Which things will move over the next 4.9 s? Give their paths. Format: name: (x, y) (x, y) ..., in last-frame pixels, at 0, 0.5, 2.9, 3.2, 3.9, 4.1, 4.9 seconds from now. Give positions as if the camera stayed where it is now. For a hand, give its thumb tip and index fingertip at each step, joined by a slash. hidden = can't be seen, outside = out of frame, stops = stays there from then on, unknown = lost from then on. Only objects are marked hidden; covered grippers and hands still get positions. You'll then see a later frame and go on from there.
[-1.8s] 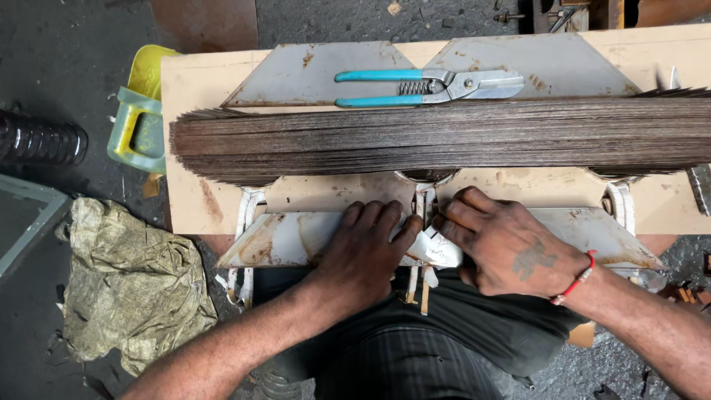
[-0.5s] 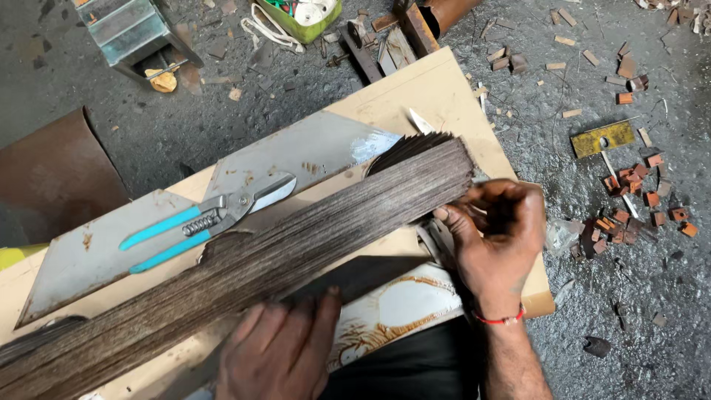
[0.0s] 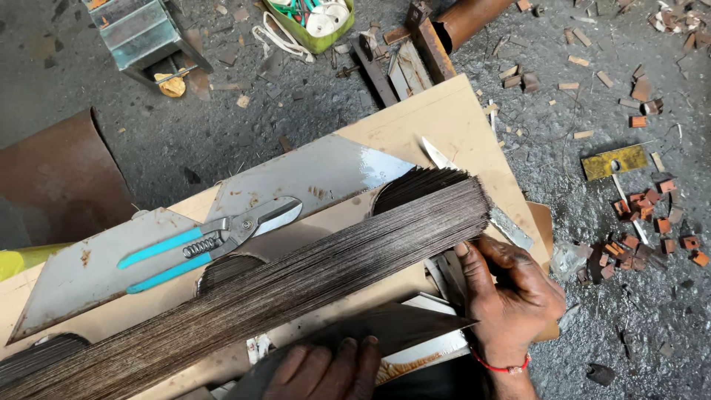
notched grey steel lamination sheet: (244, 383) (252, 336) (195, 362) (266, 316) (271, 314) (269, 315) (248, 320)
left hand: (361, 369)/(371, 343) (370, 310)/(392, 271) (180, 365)/(176, 372) (184, 371)/(175, 374) (166, 387)/(165, 390) (173, 385)/(172, 388) (101, 389)/outside

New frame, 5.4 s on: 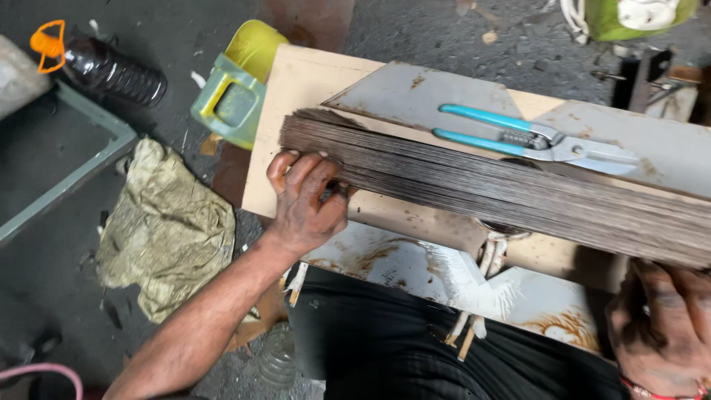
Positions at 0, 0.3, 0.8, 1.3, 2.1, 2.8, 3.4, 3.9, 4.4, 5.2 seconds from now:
notched grey steel lamination sheet: (505, 226) (515, 233) (517, 233) (501, 232) (505, 222) (485, 213) (474, 203) (471, 207) hidden hidden
left hand: (346, 191)/(331, 203) (317, 196)/(291, 212) (308, 197)/(292, 198) (300, 198)/(290, 190) (337, 180)/(316, 181) (341, 179)/(302, 123) (350, 183)/(308, 117) (351, 180)/(314, 120) (339, 230)/(297, 202) (449, 299)/(483, 272)
right hand: (631, 287)/(631, 271) (636, 284)/(650, 276) (634, 287)/(647, 271) (672, 298)/(700, 290) (493, 272)/(498, 257) (443, 242)/(453, 230) (451, 237)/(458, 221) (449, 255)/(440, 211) (569, 312)/(573, 272) (504, 326)/(496, 273)

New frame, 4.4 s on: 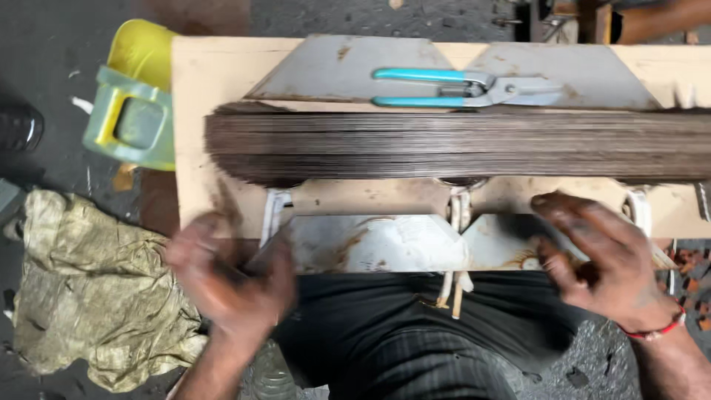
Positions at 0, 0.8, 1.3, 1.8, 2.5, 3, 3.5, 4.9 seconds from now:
notched grey steel lamination sheet: (461, 252) (458, 248) (445, 248) (434, 195) (408, 164) (413, 167) (412, 167) (453, 198)
left hand: (300, 228)/(242, 209) (429, 266)/(454, 229) (253, 259)/(265, 252) (272, 222)/(229, 189) (284, 240)/(215, 179) (290, 231)/(224, 170) (286, 217)/(217, 156) (226, 191)/(210, 178)
right hand: (538, 242)/(534, 204) (484, 275)/(464, 226) (553, 245)/(539, 221) (419, 225)/(404, 200) (352, 180)/(348, 152) (350, 187)/(336, 161) (322, 183)/(301, 157) (541, 195)/(578, 185)

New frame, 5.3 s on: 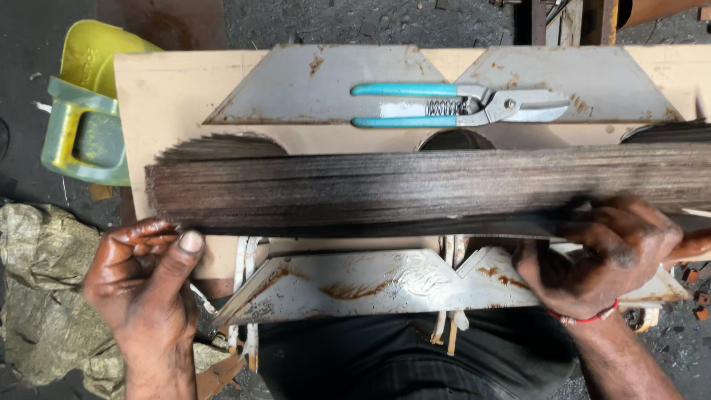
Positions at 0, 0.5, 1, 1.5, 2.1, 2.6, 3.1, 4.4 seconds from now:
notched grey steel lamination sheet: (444, 232) (450, 221) (459, 215) (456, 211) (456, 214) (456, 214) (457, 211) (452, 204)
left hand: (189, 238)/(168, 234) (203, 242)/(186, 241) (289, 234)/(276, 228) (305, 222)/(295, 227) (319, 222)/(290, 229) (316, 222)/(291, 233) (318, 223)/(299, 237) (305, 240)/(303, 223)
right hand: (535, 236)/(575, 229) (557, 222)/(604, 215) (616, 231)/(617, 219) (610, 222)/(615, 210) (603, 232)/(626, 227) (602, 238)/(615, 223) (632, 222)/(632, 208) (589, 232)/(600, 209)

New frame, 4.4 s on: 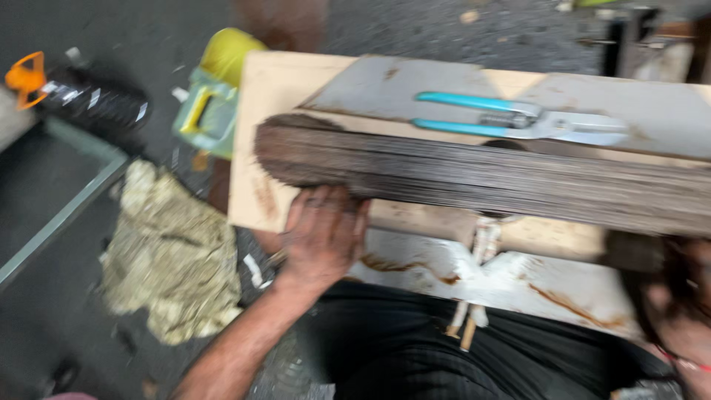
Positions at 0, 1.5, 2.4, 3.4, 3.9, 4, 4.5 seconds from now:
notched grey steel lamination sheet: (478, 283) (478, 283) (479, 282) (485, 300) (521, 265) (531, 229) (562, 230)
left hand: (355, 219)/(357, 202) (332, 219)/(317, 209) (421, 288)/(443, 234) (377, 300)/(408, 272) (590, 276)/(663, 250) (611, 263)/(683, 242) outside
right hand: (645, 274)/(660, 250) (686, 283)/outside (516, 316)/(493, 259) outside outside outside outside

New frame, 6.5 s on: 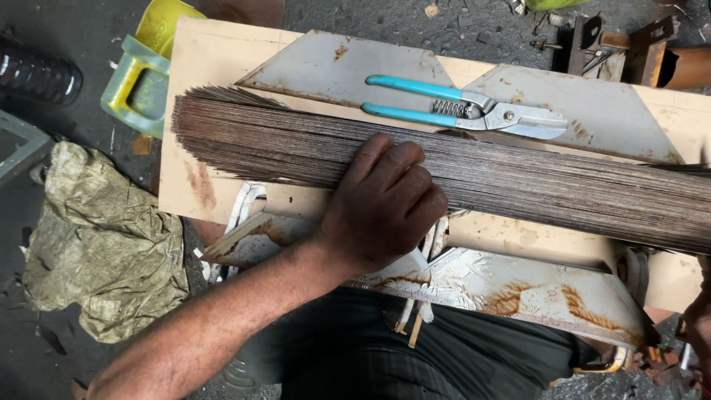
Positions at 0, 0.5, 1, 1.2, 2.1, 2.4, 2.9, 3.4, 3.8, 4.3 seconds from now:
notched grey steel lamination sheet: (428, 283) (428, 283) (428, 283) (428, 283) (428, 283) (439, 253) (441, 257) (446, 257) (485, 202) (540, 208)
left hand: (431, 205)/(427, 198) (391, 218)/(396, 212) (381, 213)/(378, 218) (374, 203)/(382, 206) (311, 221)/(324, 197) (364, 295)/(380, 221) (357, 287)/(375, 226) (367, 310)/(367, 250) (241, 240)/(246, 226) (250, 211)/(229, 169)

